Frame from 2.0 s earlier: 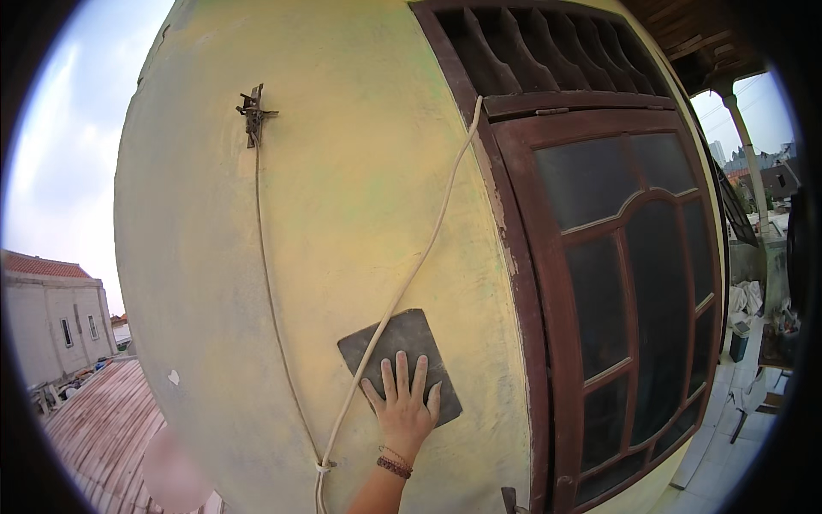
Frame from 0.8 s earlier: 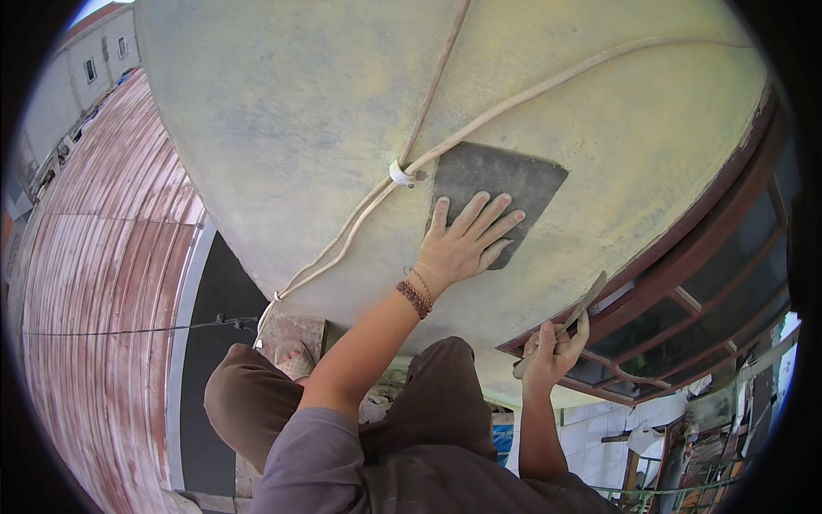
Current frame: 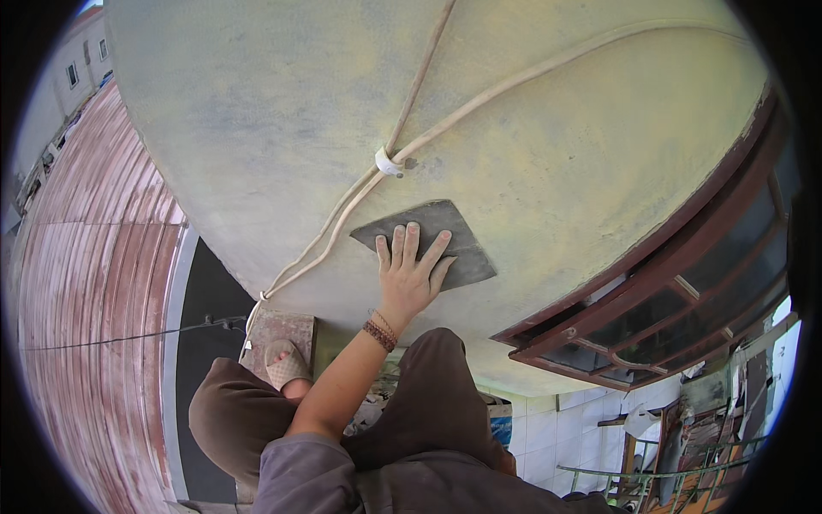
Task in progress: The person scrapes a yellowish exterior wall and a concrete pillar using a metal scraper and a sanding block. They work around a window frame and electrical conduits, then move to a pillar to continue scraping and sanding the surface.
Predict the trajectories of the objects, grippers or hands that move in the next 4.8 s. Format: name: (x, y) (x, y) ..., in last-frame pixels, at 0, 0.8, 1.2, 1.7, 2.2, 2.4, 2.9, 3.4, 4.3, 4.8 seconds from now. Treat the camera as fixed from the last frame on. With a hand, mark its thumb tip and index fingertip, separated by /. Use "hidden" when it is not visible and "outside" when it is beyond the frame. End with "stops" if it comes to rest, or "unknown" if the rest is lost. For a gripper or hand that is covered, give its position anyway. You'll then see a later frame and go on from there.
dark gray sandpaper sheet: (426, 247) (448, 257) (509, 278) (550, 281) (570, 301) (561, 306) (553, 310) (537, 285) (424, 230) (413, 215)
left hand: (445, 263)/(439, 235) (433, 245)/(413, 228) (441, 247)/(435, 210) (392, 305)/(391, 286) (450, 292)/(486, 280) (445, 306)/(479, 294) (431, 272)/(440, 244) (422, 234)/(371, 199) (375, 212)/(347, 198) (386, 232)/(378, 209)
right hand: (487, 459)/(492, 448) (441, 263)/(472, 236) (519, 286)/(541, 289) (569, 290)/(578, 290) (585, 312)/(593, 309) (576, 316)/(585, 315) (567, 321)/(578, 317) (558, 298)/(571, 290) (437, 229)/(461, 225) (402, 251)/(410, 220)

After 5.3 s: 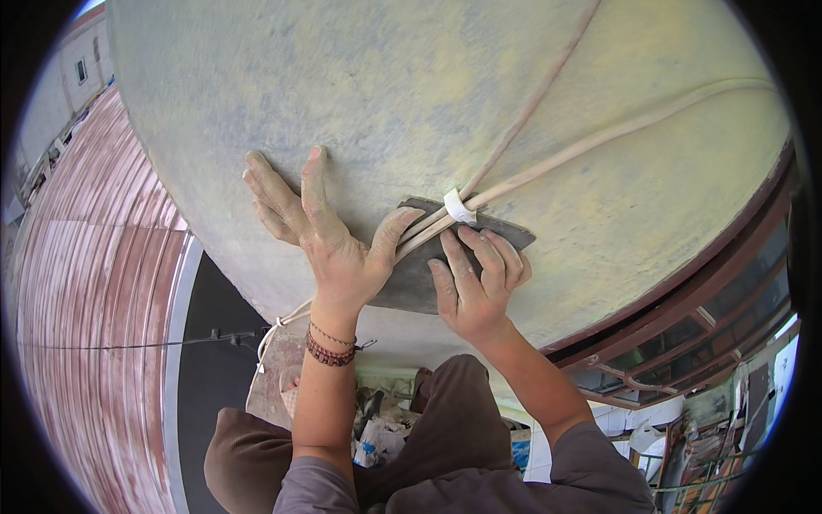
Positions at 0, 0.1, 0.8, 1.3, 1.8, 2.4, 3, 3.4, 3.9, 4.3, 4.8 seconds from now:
dark gray sandpaper sheet: (439, 257) (440, 257) (439, 252) (449, 255) (423, 253) (425, 253) (432, 252) (419, 249) (453, 257) (426, 255) (503, 288)
left hand: (410, 211)/(316, 146) (411, 211)/(314, 147) (426, 211)/(296, 147) (421, 216)/(279, 175) (397, 201)/(254, 170) (395, 201)/(251, 178) (401, 200)/(245, 171) (390, 198)/(250, 170) (406, 200)/(265, 160) (382, 196)/(231, 176) (456, 292)/(449, 269)
right hand: (431, 265)/(449, 235) (446, 252)/(479, 220) (464, 231)/(544, 203) (464, 238)/(559, 205) (460, 232)/(560, 194) (453, 234)/(562, 195) (461, 236)/(568, 197) (456, 233)/(555, 191) (474, 236)/(580, 202) (453, 232)/(551, 193) (534, 266)/(558, 258)

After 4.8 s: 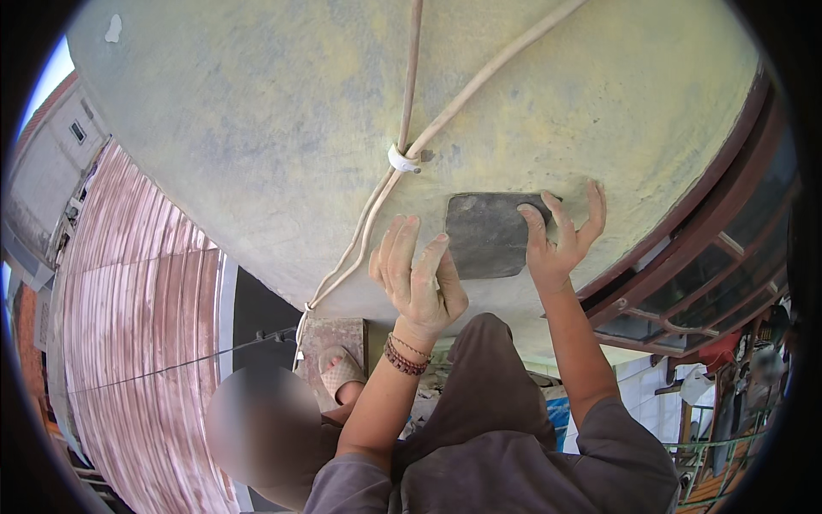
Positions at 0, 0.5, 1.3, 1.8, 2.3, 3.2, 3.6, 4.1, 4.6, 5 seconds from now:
dark gray sandpaper sheet: (496, 234) (519, 214) (505, 139) (490, 121) (483, 103) (471, 68) (473, 65) (424, 75) (478, 85) (500, 120)
left hand: (439, 243)/(419, 220) (464, 235)/(440, 203) (379, 171)/(354, 145) (396, 104)/(313, 40) (382, 112)/(263, 94) (406, 129)/(278, 99) (389, 127)/(255, 115) (337, 119)/(214, 117) (299, 113)/(207, 125) (239, 155)/(201, 153)
right hand: (523, 207)/(546, 194) (490, 197)/(548, 164) (452, 139)/(518, 78) (449, 150)/(519, 78) (466, 163)/(536, 89) (489, 150)/(559, 83) (485, 143)/(561, 81) (445, 150)/(520, 85) (443, 167)/(519, 98) (483, 191)/(547, 149)

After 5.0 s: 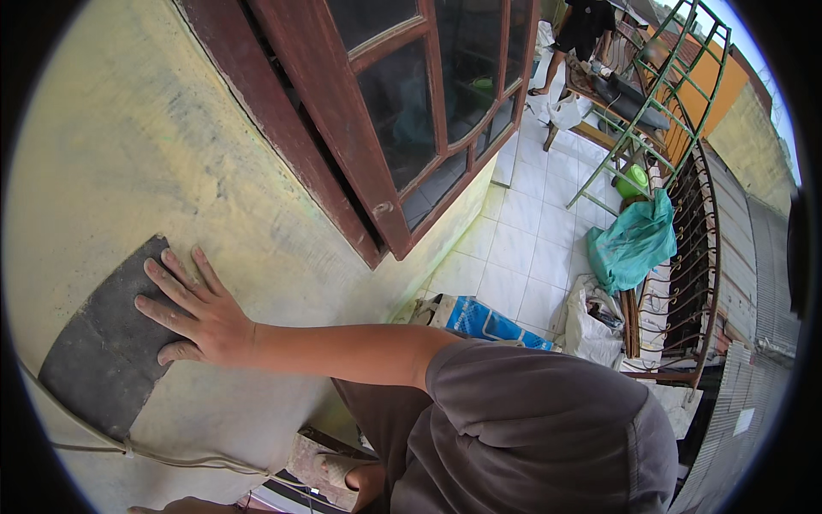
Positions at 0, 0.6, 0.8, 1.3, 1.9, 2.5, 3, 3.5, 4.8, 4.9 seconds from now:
dark gray sandpaper sheet: (113, 341) (201, 274) (193, 266) (124, 186) (252, 287) (233, 309) (215, 327) (228, 358) (297, 305) (299, 309)
metal scraper with wooden handle: hidden (492, 343) (492, 343) (492, 343) (492, 343) (492, 343) (492, 343) (484, 344) (510, 311) (508, 293)
left hand: (130, 500)/outside (203, 387)/(180, 375) (199, 381)/(171, 371) (200, 382)/(155, 402) (275, 352)/(235, 347) (238, 367)/(222, 357) (207, 386)/(189, 370) (227, 405)/(214, 393) (273, 353)/(267, 336) (267, 361)/(264, 343)
right hand: (173, 363)/(142, 300) (227, 316)/(249, 263) (177, 333)/(151, 284) (64, 299)/(39, 225) (229, 343)/(215, 300) (374, 320)/(365, 307) (464, 326)/(455, 307) (482, 357)/(478, 341) (528, 314)/(526, 307) (528, 299)/(526, 292)

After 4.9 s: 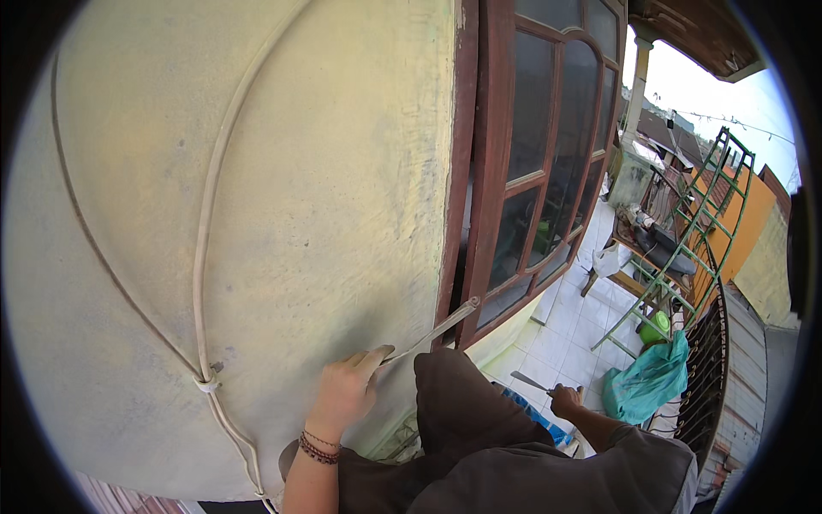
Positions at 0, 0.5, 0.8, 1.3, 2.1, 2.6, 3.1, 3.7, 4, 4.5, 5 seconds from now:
dark gray sandpaper sheet: (430, 333) (419, 293) (420, 222) (455, 145) (462, 125) (391, 267) (377, 305) stops
metal scraper with wooden handle: (542, 388) (546, 387) (543, 390) (541, 389) (538, 381) (561, 312) (474, 81) (477, 78) (479, 75) (483, 67) (484, 67)
left hand: (378, 368)/(388, 351) (388, 330)/(376, 319) (392, 267)/(377, 260) (456, 119)/(405, 78) (451, 97)/(398, 67) (362, 305)/(336, 307) (351, 351)/(330, 353) (353, 354)/(333, 357) unknown
right hand: (555, 400)/(553, 394) (542, 407)/(545, 404) (532, 409)/(539, 408) (535, 403)/(536, 413) (531, 404)/(532, 413) (547, 335)/(553, 333) (466, 128)/(473, 107) (473, 115)/(479, 95) (477, 113)/(481, 92) (478, 111)/(482, 88) (484, 103)/(488, 82)

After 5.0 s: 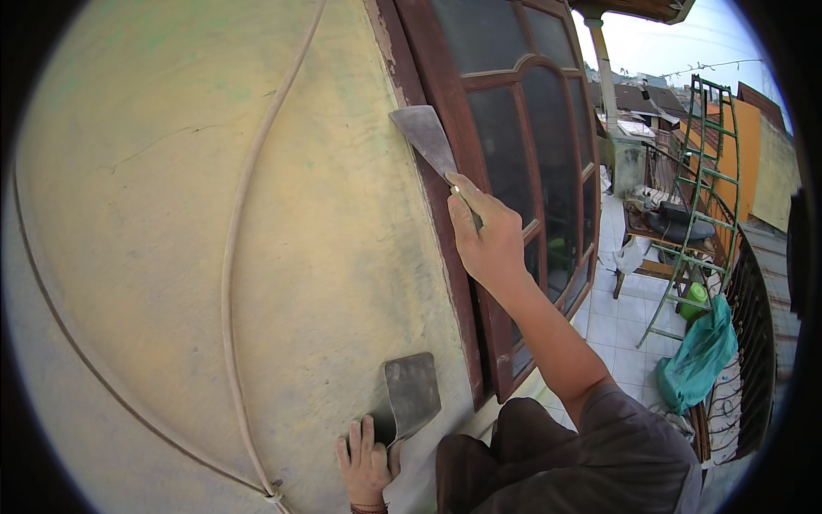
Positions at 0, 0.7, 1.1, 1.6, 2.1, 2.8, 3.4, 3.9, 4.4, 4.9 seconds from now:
dark gray sandpaper sheet: (411, 396) (409, 396) (408, 396) (406, 395) (403, 396) (395, 394) (434, 447) (486, 454) (588, 405) (704, 452)
metal scraper with wooden handle: (443, 170) (437, 161) (431, 143) (420, 98) (414, 76) (390, 89) (546, 397) (537, 398) (629, 384) (734, 455)
left hand: (396, 441)/(377, 449) (395, 442)/(376, 449) (395, 443)/(377, 449) (393, 442)/(376, 451) (392, 442)/(374, 451) (384, 440)/(367, 445) (434, 473)/(419, 471) (465, 457)/(455, 456) (579, 402)/(569, 396) (602, 390)/(597, 382)
right hand: (455, 199)/(454, 173) (450, 194)/(447, 170) (444, 176)/(444, 150) (436, 133)/(433, 112) (427, 105)/(423, 86) (397, 128)/(397, 103) (546, 418)/(554, 415) (540, 420)/(541, 418) (608, 398)/(611, 402) (721, 452)/(720, 460)

